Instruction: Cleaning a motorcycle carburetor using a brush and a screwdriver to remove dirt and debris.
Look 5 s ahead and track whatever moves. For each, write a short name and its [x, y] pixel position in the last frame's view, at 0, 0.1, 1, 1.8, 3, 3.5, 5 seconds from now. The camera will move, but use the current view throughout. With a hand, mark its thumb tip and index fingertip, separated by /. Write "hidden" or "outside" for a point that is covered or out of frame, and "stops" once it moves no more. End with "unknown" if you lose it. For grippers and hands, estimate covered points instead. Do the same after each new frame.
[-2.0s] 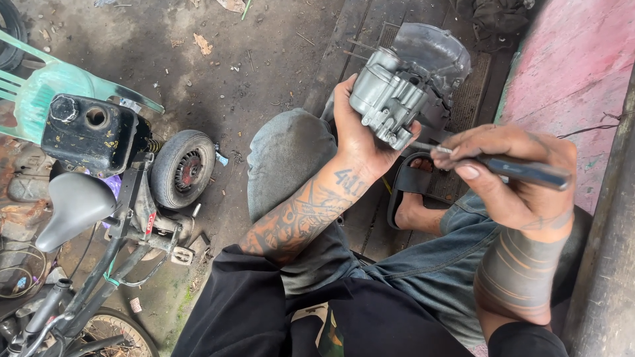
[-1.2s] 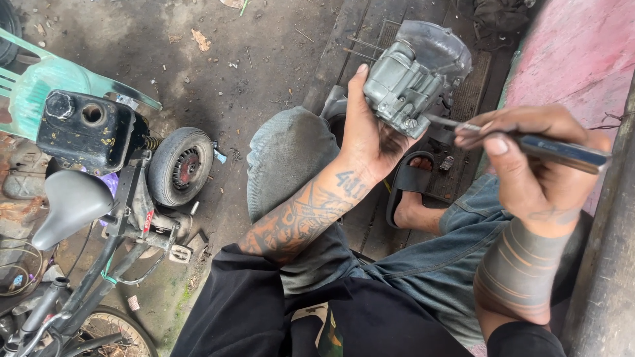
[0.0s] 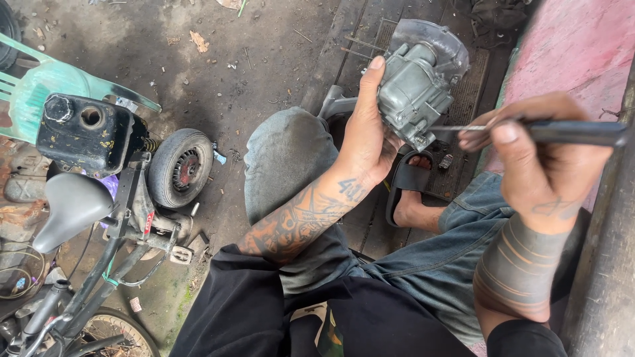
grey metal carburetor: [414, 96] [414, 96] [418, 103] [417, 105] [415, 105] [414, 106] [416, 120]
dark-handled screwdriver: [531, 131] [547, 114] [530, 119] [527, 121] [529, 128] [529, 134] [570, 125]
left hand: [373, 68]/[406, 71] [374, 68]/[408, 70] [377, 71]/[409, 72] [378, 72]/[413, 75] [375, 72]/[409, 73] [376, 73]/[416, 83] [389, 77]/[422, 86]
right hand: [501, 124]/[506, 115] [543, 105]/[556, 94] [507, 115]/[508, 107] [521, 116]/[524, 112] [513, 123]/[516, 115] [519, 125]/[526, 120] [545, 123]/[565, 104]

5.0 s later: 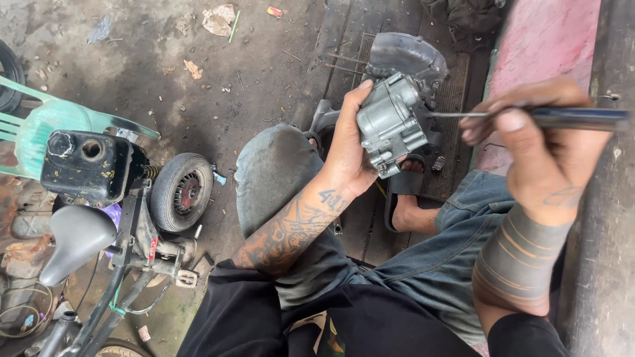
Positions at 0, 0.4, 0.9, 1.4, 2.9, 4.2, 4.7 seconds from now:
grey metal carburetor: [392, 125] [396, 126] [391, 122] [382, 122] [381, 137] [364, 138] [377, 151]
dark-handled screwdriver: [526, 117] [520, 125] [542, 107] [521, 150] [466, 204] [538, 169] [557, 174]
left hand: [361, 87]/[396, 93] [376, 87]/[399, 89] [364, 84]/[390, 83] [352, 87]/[402, 83] [352, 135]/[392, 85] [327, 94]/[379, 115] [347, 103]/[397, 129]
right hand: [504, 117]/[518, 98] [499, 126]/[510, 111] [529, 111]/[542, 93] [500, 156]/[505, 138] [436, 188]/[449, 173] [510, 168]/[538, 155] [531, 173]/[559, 155]

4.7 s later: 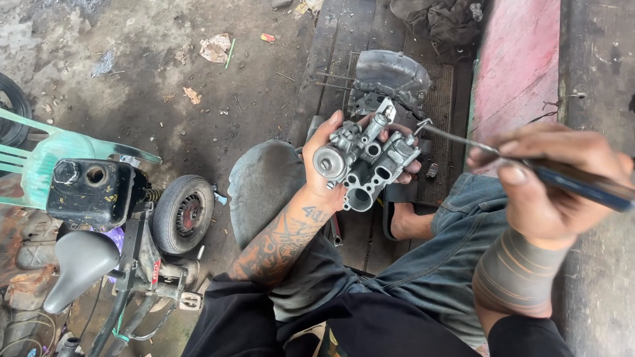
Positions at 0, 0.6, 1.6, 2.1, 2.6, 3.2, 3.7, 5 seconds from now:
grey metal carburetor: [365, 157] [380, 155] [394, 167] [399, 172] [394, 169] [366, 144] [362, 140] [351, 134]
dark-handled screwdriver: [526, 166] [487, 147] [476, 133] [494, 134] [524, 129] [487, 191] [452, 210] [503, 150]
left hand: [335, 114]/[381, 135] [355, 111]/[398, 131] [379, 122]/[416, 149] [382, 130]/[405, 142] [378, 129]/[398, 141] [334, 115]/[364, 120] [330, 113]/[360, 114] [327, 123]/[344, 116]
right hand: [502, 166]/[526, 149] [450, 139]/[465, 135] [446, 119]/[462, 123] [473, 116]/[488, 116] [548, 130]/[530, 109] [520, 207]/[496, 178] [424, 219]/[426, 196] [467, 131]/[481, 125]

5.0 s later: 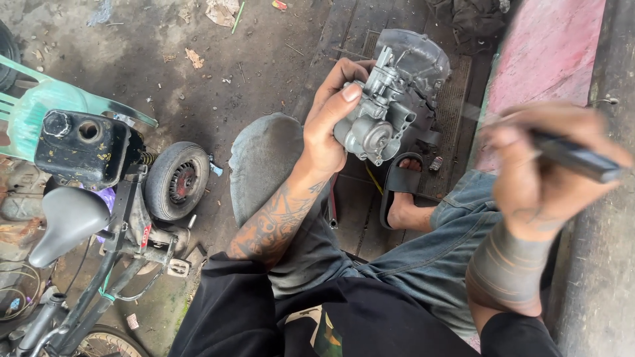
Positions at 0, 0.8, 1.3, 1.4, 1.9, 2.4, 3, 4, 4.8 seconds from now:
grey metal carburetor: [375, 111] [372, 109] [382, 112] [382, 112] [376, 103] [371, 107] [369, 106] [384, 135] [392, 159]
dark-handled screwdriver: [541, 144] [497, 151] [441, 162] [462, 163] [438, 159] [513, 169] [433, 170] [495, 177] [498, 213]
left hand: [351, 96]/[369, 91] [342, 83]/[366, 85] [359, 95]/[373, 93] [361, 94]/[375, 95] [349, 80]/[368, 83] [341, 83]/[368, 82] [345, 82]/[362, 81] [388, 138]/[379, 114] [366, 193]/[390, 142]
right hand: [503, 119]/[521, 114] [461, 155]/[489, 136] [407, 164]/[417, 147] [423, 169]/[435, 146] [409, 166]/[407, 149] [494, 185]/[487, 165] [401, 172]/[400, 155] [461, 174]/[462, 160] [465, 221]/[460, 201]

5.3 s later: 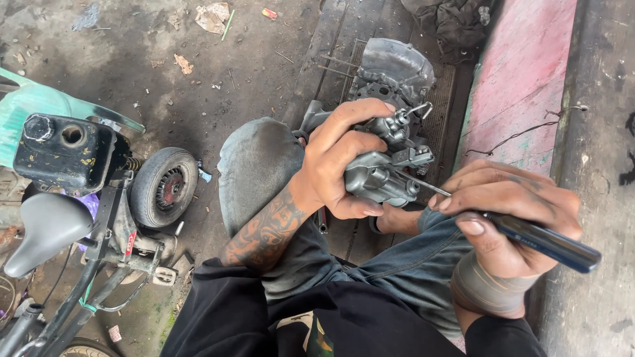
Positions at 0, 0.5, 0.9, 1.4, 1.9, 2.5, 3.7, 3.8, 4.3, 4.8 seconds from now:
grey metal carburetor: [389, 159] [392, 154] [393, 150] [394, 152] [399, 157] [389, 162] [385, 160] [384, 162] [377, 161] [387, 70]
dark-handled screwdriver: [494, 219] [505, 178] [483, 160] [484, 159] [556, 125] [539, 139] [436, 161] [434, 144] [408, 110] [372, 185]
left hand: [385, 210]/[383, 150] [413, 190]/[385, 147] [415, 173]/[386, 146] [415, 177]/[390, 147] [413, 192]/[389, 157] [397, 199]/[381, 154] [399, 209]/[350, 158] [412, 202]/[367, 164] [349, 91]/[419, 115] [357, 26]/[405, 39]
right hand: [454, 220]/[452, 204] [485, 182]/[470, 173] [466, 163]/[454, 150] [463, 167]/[452, 151] [544, 117]/[539, 112] [517, 137]/[506, 132] [392, 207]/[430, 151] [406, 189]/[433, 154] [385, 172]/[420, 128] [435, 119]/[440, 109]

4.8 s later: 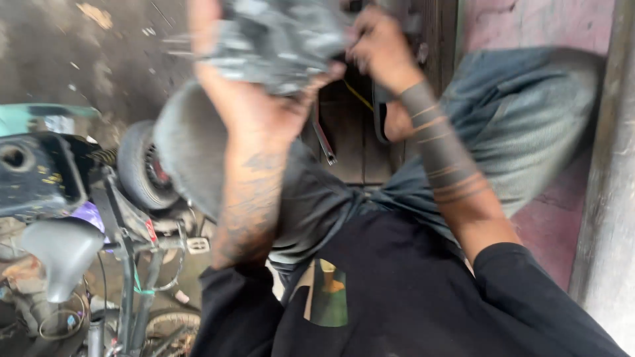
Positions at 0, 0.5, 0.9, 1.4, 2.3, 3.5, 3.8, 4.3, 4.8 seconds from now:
grey metal carburetor: [278, 42] [122, 80] [187, 67] [151, 41] [237, 83] [252, 81] [271, 76] [273, 116] [281, 121]
dark-handled screwdriver: [348, 125] [337, 189] [337, 189] [337, 189] [337, 189] [337, 189] [337, 189] [337, 189] hidden
yellow brush: [358, 96] [358, 96] [301, 63] outside hidden hidden hidden hidden [629, 237]
left hand: [207, 3]/outside [79, 98]/[125, 30] [137, 65]/[173, 28] [75, 51]/outside [187, 87]/[219, 53] [197, 74]/[250, 40] [224, 64]/[284, 33] [237, 108]/[285, 90] [250, 105]/[287, 102]
right hand: [355, 50]/[355, 37] [322, 82]/[319, 76] [331, 88]/[333, 80] [387, 58]/[378, 32] [340, 188]/[321, 162] [362, 161]/[352, 142] [358, 142]/[357, 123] [352, 166]/[345, 145] [344, 162]/[335, 144]

